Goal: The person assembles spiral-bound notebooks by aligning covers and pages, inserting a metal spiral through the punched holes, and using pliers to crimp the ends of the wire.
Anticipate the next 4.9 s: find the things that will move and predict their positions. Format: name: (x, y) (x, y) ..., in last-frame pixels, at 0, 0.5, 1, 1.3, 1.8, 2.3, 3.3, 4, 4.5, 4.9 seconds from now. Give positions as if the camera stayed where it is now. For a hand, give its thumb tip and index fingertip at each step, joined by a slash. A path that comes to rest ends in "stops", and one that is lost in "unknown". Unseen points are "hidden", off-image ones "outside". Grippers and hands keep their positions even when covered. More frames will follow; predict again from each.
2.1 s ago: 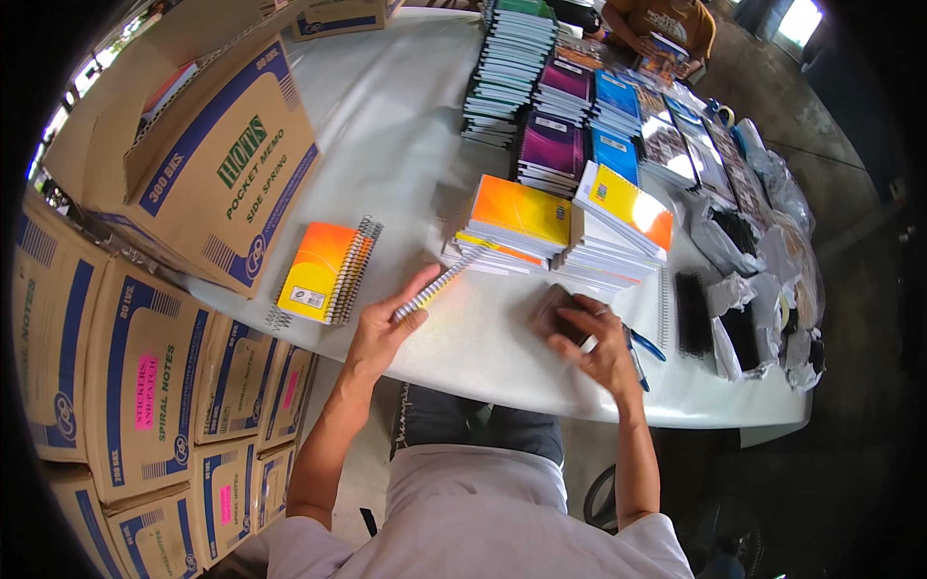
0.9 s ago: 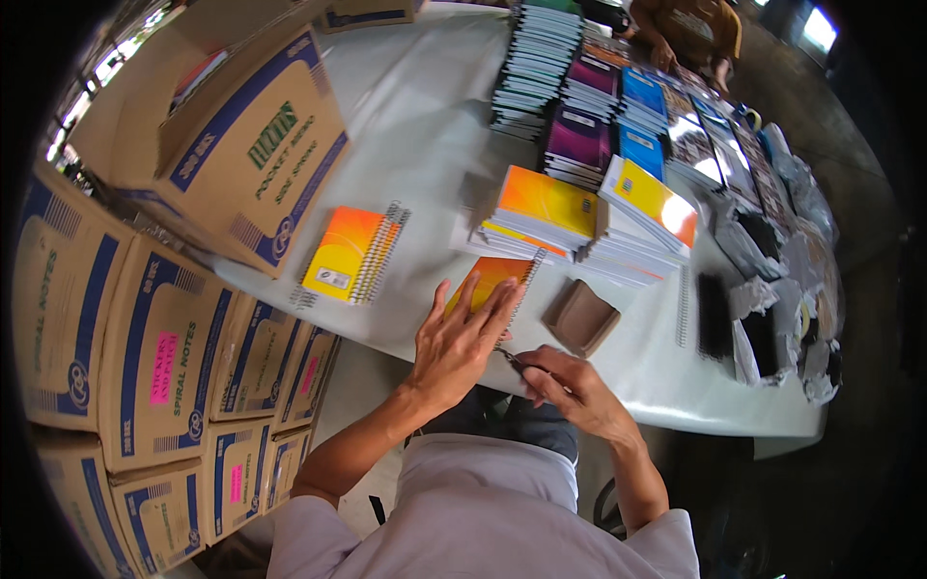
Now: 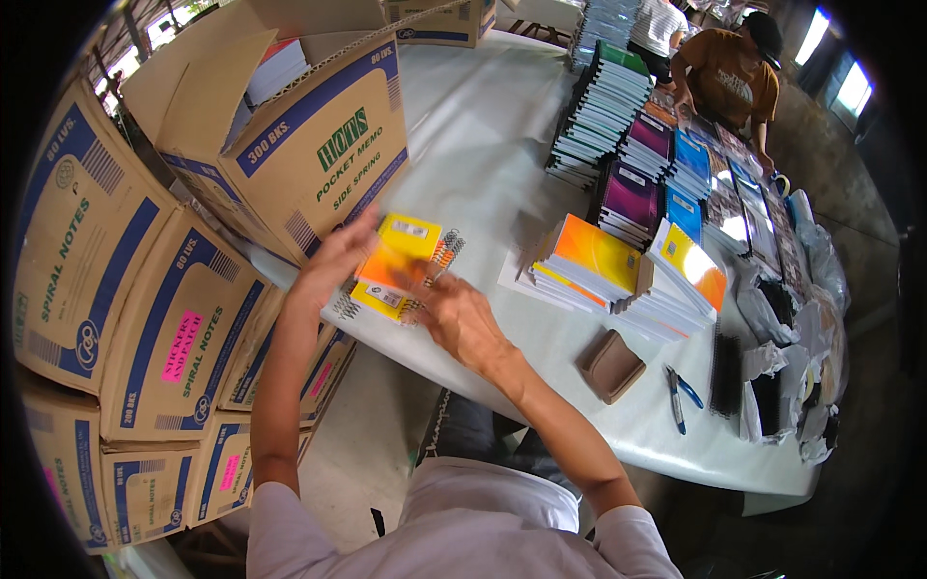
orange-yellow pocket notebook: (598, 253) (598, 253) (598, 254) (598, 253) (600, 253) (597, 252) (532, 367) stops
left hand: (371, 234)/(371, 208) (391, 258)/(383, 211) (462, 286)/(483, 242) (499, 298)/(523, 261) (524, 284)/(543, 250) (556, 258)/(556, 226) (525, 366)/(539, 307) (543, 382)/(572, 345) (545, 372)/(575, 341) (548, 374)/(576, 338)
right hand: (421, 300)/(413, 284) (580, 262)/(561, 245) (578, 265)/(558, 248) (578, 262)/(558, 247) (578, 264)/(556, 250) (574, 253)/(561, 236) (544, 383)/(550, 364) (715, 351)/(722, 354) (734, 358)/(736, 340) (701, 343)/(710, 339)

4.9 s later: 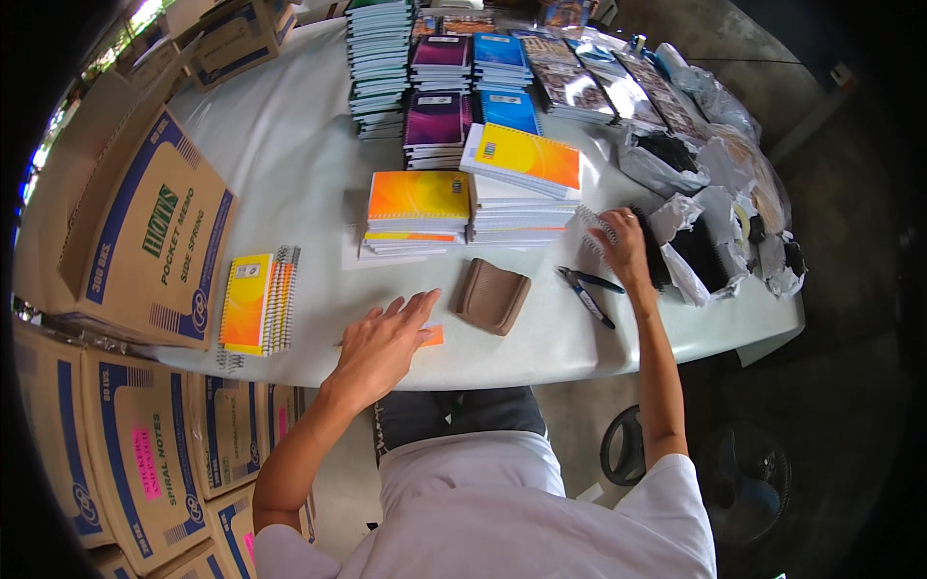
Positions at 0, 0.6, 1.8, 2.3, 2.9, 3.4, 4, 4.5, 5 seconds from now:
orange-yellow pocket notebook: (391, 337) (395, 338) (399, 346) (390, 353) (383, 348) (389, 336) (398, 328) (401, 322) (352, 293)
brown rectangular pad: (491, 297) (491, 297) (491, 297) (483, 298) (448, 315) (434, 305) (407, 304) (386, 307) (485, 285)
metal spiral coil: hidden (622, 239) (499, 336) (482, 340) (480, 340) (444, 328) (440, 323) (419, 318) (360, 287)
left hand: (424, 334)/(435, 287) (425, 337)/(435, 293) (445, 354)/(450, 318) (429, 356)/(421, 287) (422, 356)/(406, 274) (403, 344)/(391, 265) (399, 337)/(362, 258) (394, 330)/(338, 258) (361, 319)/(354, 281)
right hand: (596, 228)/(605, 219) (616, 242)/(613, 232) (466, 345)/(466, 330) (500, 325)/(473, 302) (477, 322)/(453, 318) (462, 310)/(439, 310) (433, 306)/(418, 305) (403, 307)/(393, 305) (497, 310)/(497, 283)

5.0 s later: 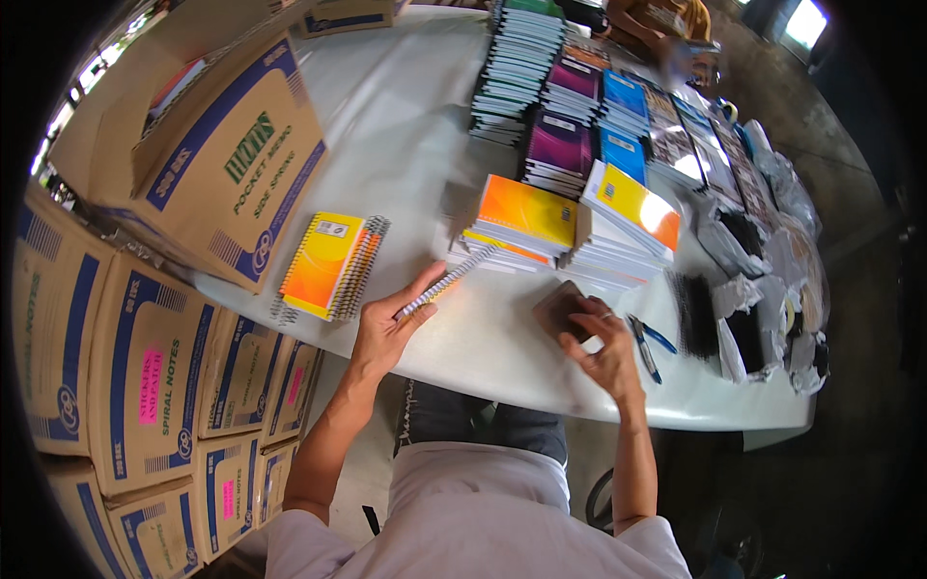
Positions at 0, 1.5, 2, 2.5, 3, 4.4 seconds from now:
orange-yellow pocket notebook: (440, 285) (460, 294) (330, 260) (321, 260) stops
blue-handled pliers: (647, 343) (486, 380) (649, 348) stops
metal spiral coil: (446, 281) (479, 295) (354, 264) stops
left hand: (439, 312)/(443, 274) (443, 332)/(452, 283) (341, 325)/(327, 256) (393, 306)/(401, 263) (438, 305)/(455, 271) (485, 245)/(492, 215)
right hand: (566, 340)/(572, 314) (482, 380)/(475, 365) (646, 335)/(653, 318) (515, 238)/(514, 213) (512, 225)/(514, 211) (516, 209)/(518, 196)

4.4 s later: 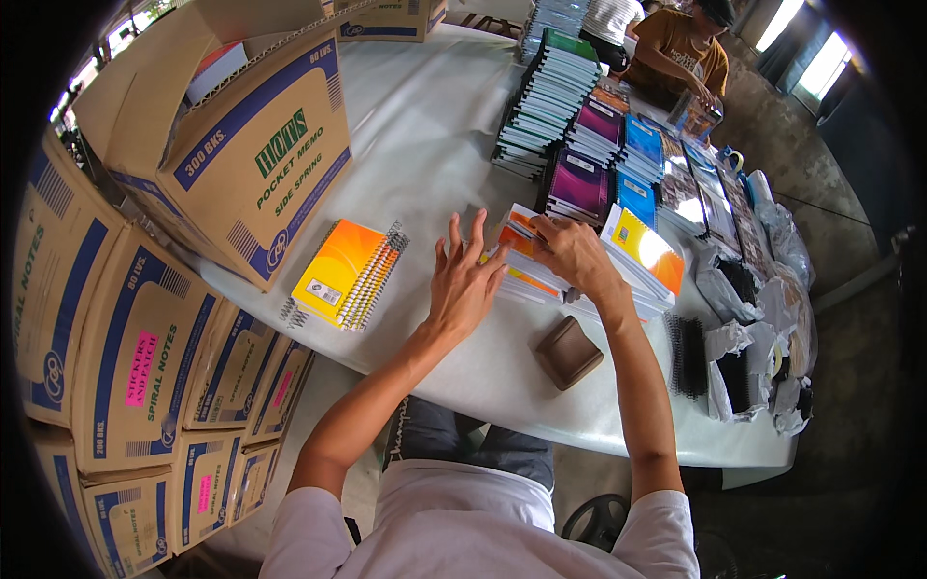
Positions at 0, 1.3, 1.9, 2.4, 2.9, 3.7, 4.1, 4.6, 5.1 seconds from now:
orange-yellow unbound notebook: (542, 240) (480, 367) (481, 360) (485, 358) (482, 357) stops
metal spiral coil: hidden hidden hidden (691, 350) (566, 369) (570, 360) (567, 365) (568, 364) (597, 373)
left hand: (499, 272)/(509, 244) (474, 371)/(473, 307) (510, 374)/(523, 332) (511, 375)/(523, 335) (507, 370)/(527, 331) (507, 364)/(523, 327) stops
right hand: (533, 242)/(537, 229) (492, 380)/(504, 358) (664, 330)/(674, 331) (689, 337)/(695, 321) (543, 376)/(544, 357) (546, 371)/(549, 357) (545, 374)/(546, 359) (535, 374)/(544, 358) (556, 362)/(561, 352)

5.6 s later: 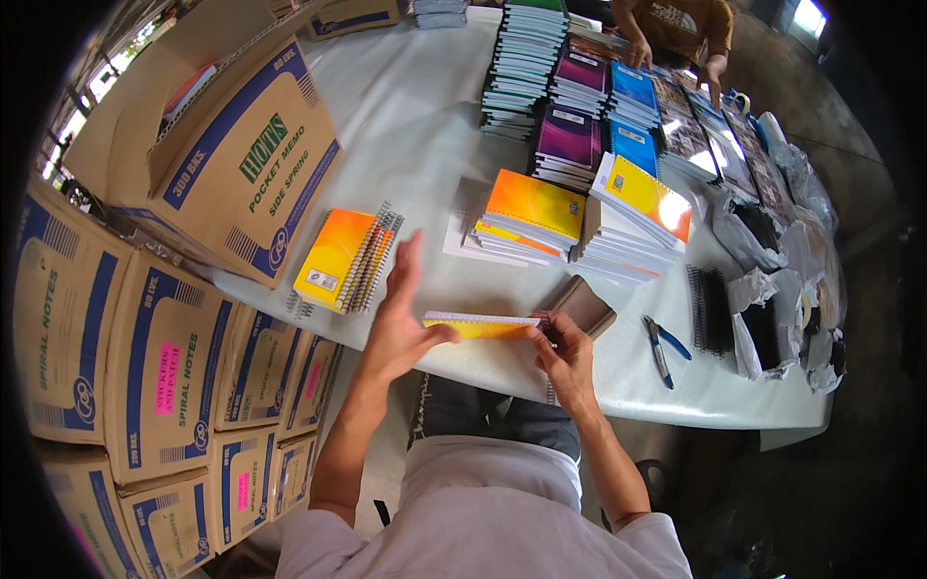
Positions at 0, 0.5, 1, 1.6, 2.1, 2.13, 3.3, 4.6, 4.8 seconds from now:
metal spiral coil: (549, 369) (545, 363) (580, 329) (583, 320) (575, 323) (575, 326) (580, 323) (597, 290) (597, 290)
left hand: (476, 342)/(432, 238) (519, 332)/(489, 250) (513, 326)/(525, 288) (519, 324)/(522, 285) (522, 323)/(515, 290) (523, 324)/(516, 290) (522, 314)/(518, 282) (472, 276)/(493, 275) (473, 280)/(494, 286)
right hand: (528, 330)/(528, 325) (529, 325)/(534, 322) (550, 328)/(541, 305) (550, 328)/(539, 307) (548, 330)/(539, 309) (549, 330)/(539, 309) (545, 322)/(535, 299) (505, 354)/(532, 288) (486, 382)/(486, 326)

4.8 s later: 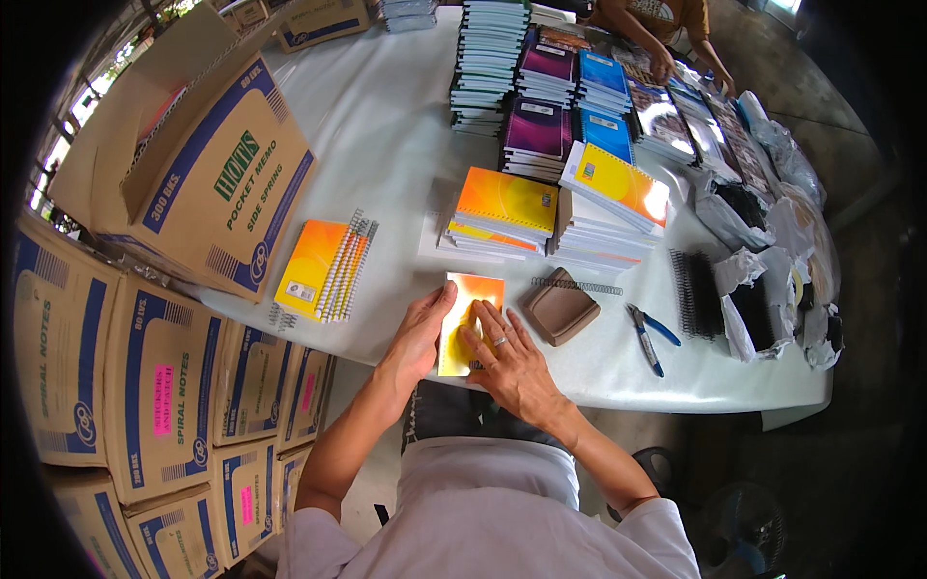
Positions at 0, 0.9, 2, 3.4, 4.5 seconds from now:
metal spiral coil: (577, 285) (577, 285) (577, 285) (577, 285) (588, 269)
left hand: (448, 280)/(471, 285) (454, 311)/(463, 285) (453, 334)/(405, 270) (457, 334)/(427, 276) (504, 347)/(522, 303)
right hand: (470, 381)/(464, 325) (515, 349)/(516, 328) (495, 334)/(499, 319) (501, 336)/(506, 326) (553, 286)/(556, 272)

